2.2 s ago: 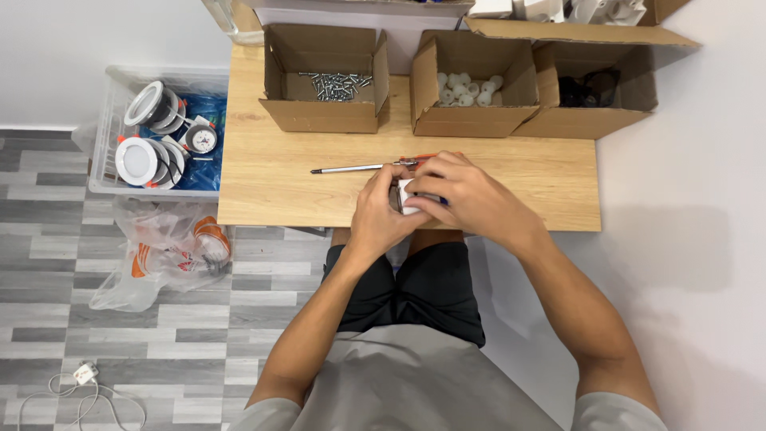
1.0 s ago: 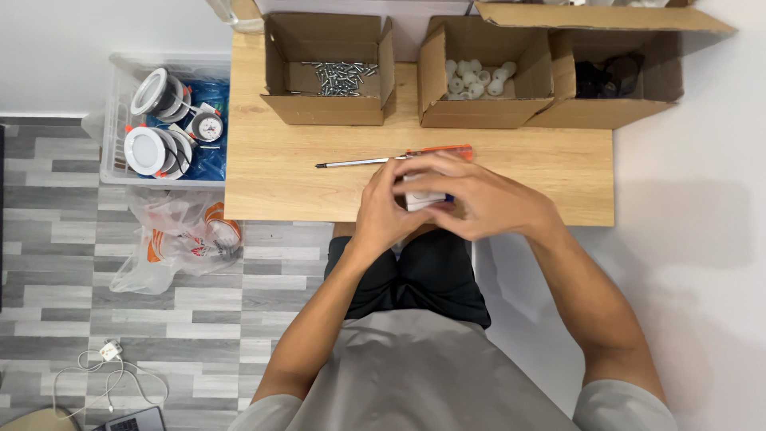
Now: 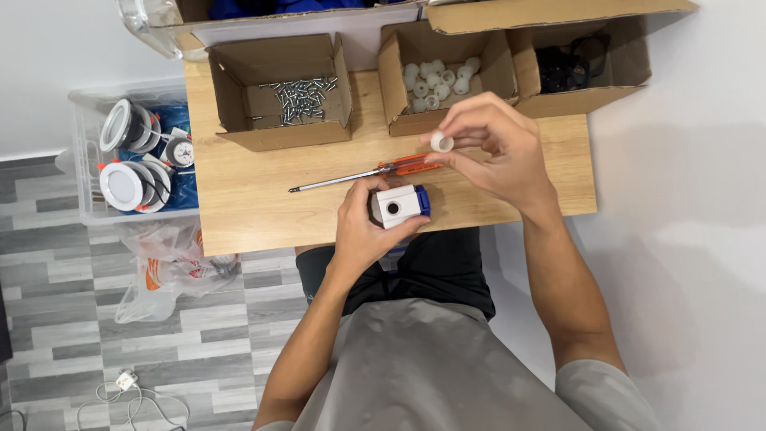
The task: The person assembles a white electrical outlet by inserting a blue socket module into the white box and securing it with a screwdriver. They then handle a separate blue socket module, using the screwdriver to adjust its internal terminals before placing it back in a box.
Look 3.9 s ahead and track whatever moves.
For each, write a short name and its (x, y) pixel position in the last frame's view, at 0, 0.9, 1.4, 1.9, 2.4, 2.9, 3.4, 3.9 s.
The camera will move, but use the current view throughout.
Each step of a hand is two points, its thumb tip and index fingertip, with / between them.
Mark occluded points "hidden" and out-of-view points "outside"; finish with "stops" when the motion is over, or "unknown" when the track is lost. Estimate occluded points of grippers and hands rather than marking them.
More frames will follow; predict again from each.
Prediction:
white outlet box with blue socket module: (402, 205) (404, 205) (404, 205) (404, 205) (404, 205) (391, 207) (376, 202) (376, 201)
orange-handled screwdriver: (373, 171) (373, 171) (373, 171) (373, 171) (373, 171) (457, 163) (496, 208) (494, 210)
white plastic cap nut: (442, 142) (265, 174) (327, 168) hidden hidden hidden hidden hidden
left hand: (423, 220)/(384, 191) (291, 181)/(268, 173) (345, 169)/(335, 157) (442, 90)/(448, 81) (412, 183)/(408, 168) (409, 218)/(408, 197) (399, 212)/(389, 194) (398, 211)/(389, 193)
right hand: (428, 154)/(441, 132) (431, 174)/(431, 169) (447, 167)/(448, 162) (449, 169)/(451, 164) (424, 176)/(427, 145) (508, 167)/(509, 156) (560, 197)/(565, 195) (556, 198)/(554, 199)

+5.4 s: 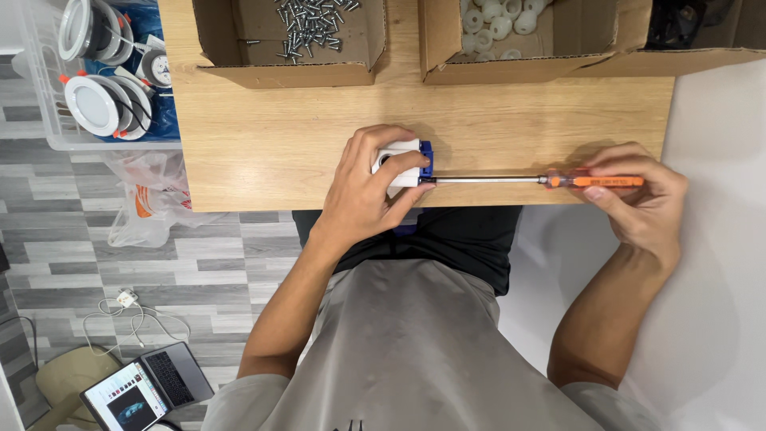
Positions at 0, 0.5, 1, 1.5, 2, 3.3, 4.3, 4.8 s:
orange-handled screwdriver: (535, 180) (534, 185) (536, 182) (542, 182) (541, 182) (545, 188) (553, 200) (590, 184)
left hand: (432, 180)/(422, 159) (432, 180)/(422, 158) (432, 180)/(422, 158) (434, 180)/(422, 158) (434, 180)/(422, 158) (434, 179)/(423, 156) (436, 193)/(443, 191) (359, 72)/(365, 75)
right hand: (585, 188)/(597, 174) (596, 175)/(578, 175) (584, 205)/(587, 162) (585, 204)/(603, 185) (585, 195)/(596, 184) (587, 208)/(606, 176) (608, 215)/(636, 217) (660, 183)/(676, 169)

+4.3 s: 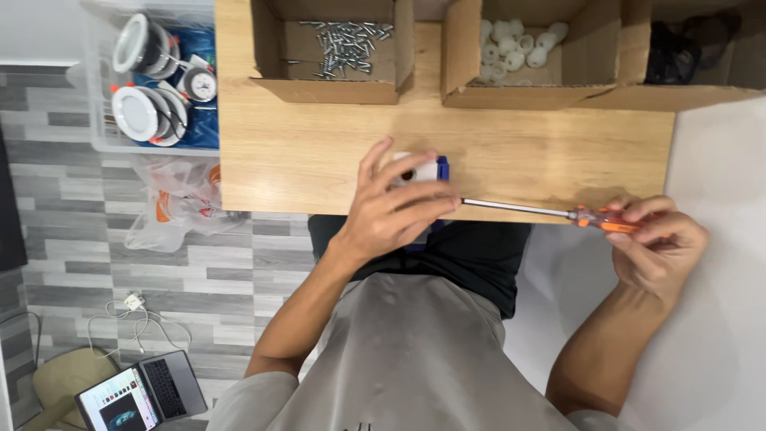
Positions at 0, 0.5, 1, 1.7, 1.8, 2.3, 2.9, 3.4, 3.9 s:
orange-handled screwdriver: (557, 213) (585, 190) (587, 190) (564, 187) (565, 188) (559, 193) (557, 193) (548, 192) (545, 197)
left hand: (450, 202)/(456, 200) (390, 90)/(395, 93) (449, 200)/(440, 137) (458, 196)/(447, 159) stops
right hand: (611, 238)/(638, 240) (659, 208)/(674, 196) (674, 198)/(668, 197) (646, 193)/(648, 192) (645, 193)/(647, 192) (634, 194)/(640, 193) (635, 192)/(634, 191) (607, 200)/(618, 195) (614, 186)/(592, 195)

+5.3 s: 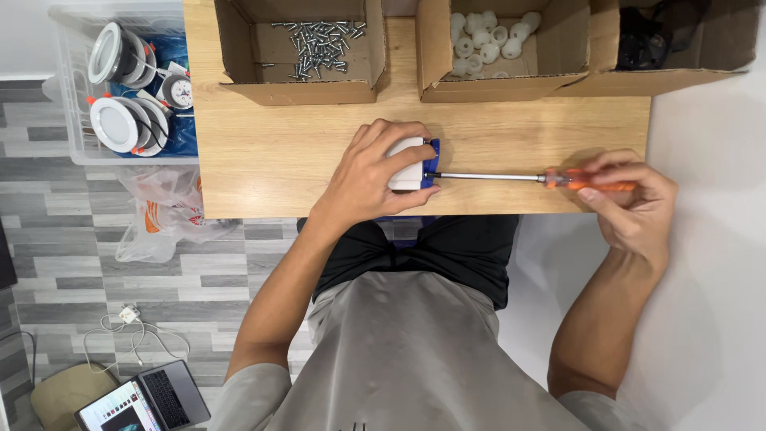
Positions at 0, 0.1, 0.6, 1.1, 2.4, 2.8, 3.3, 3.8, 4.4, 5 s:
orange-handled screwdriver: (534, 178) (535, 180) (536, 183) (533, 186) (535, 188) (531, 189) (545, 181) (565, 165) (550, 161) (549, 178)
left hand: (441, 184)/(431, 156) (441, 185)/(432, 156) (439, 183)/(430, 156) (439, 182)/(436, 151) (439, 182)/(436, 153) (441, 183)/(436, 152) (442, 185)/(442, 159) (372, 101)/(382, 112) (439, 194)/(428, 130) (440, 183)/(428, 158)
right hand: (582, 191)/(597, 179) (576, 199)/(605, 178) (589, 191)/(599, 180) (597, 177)/(590, 189) (582, 199)/(589, 186) (590, 191)/(577, 179) (598, 196)/(609, 188) (624, 188)/(631, 178) (615, 180)/(628, 171) (622, 184)/(630, 178)

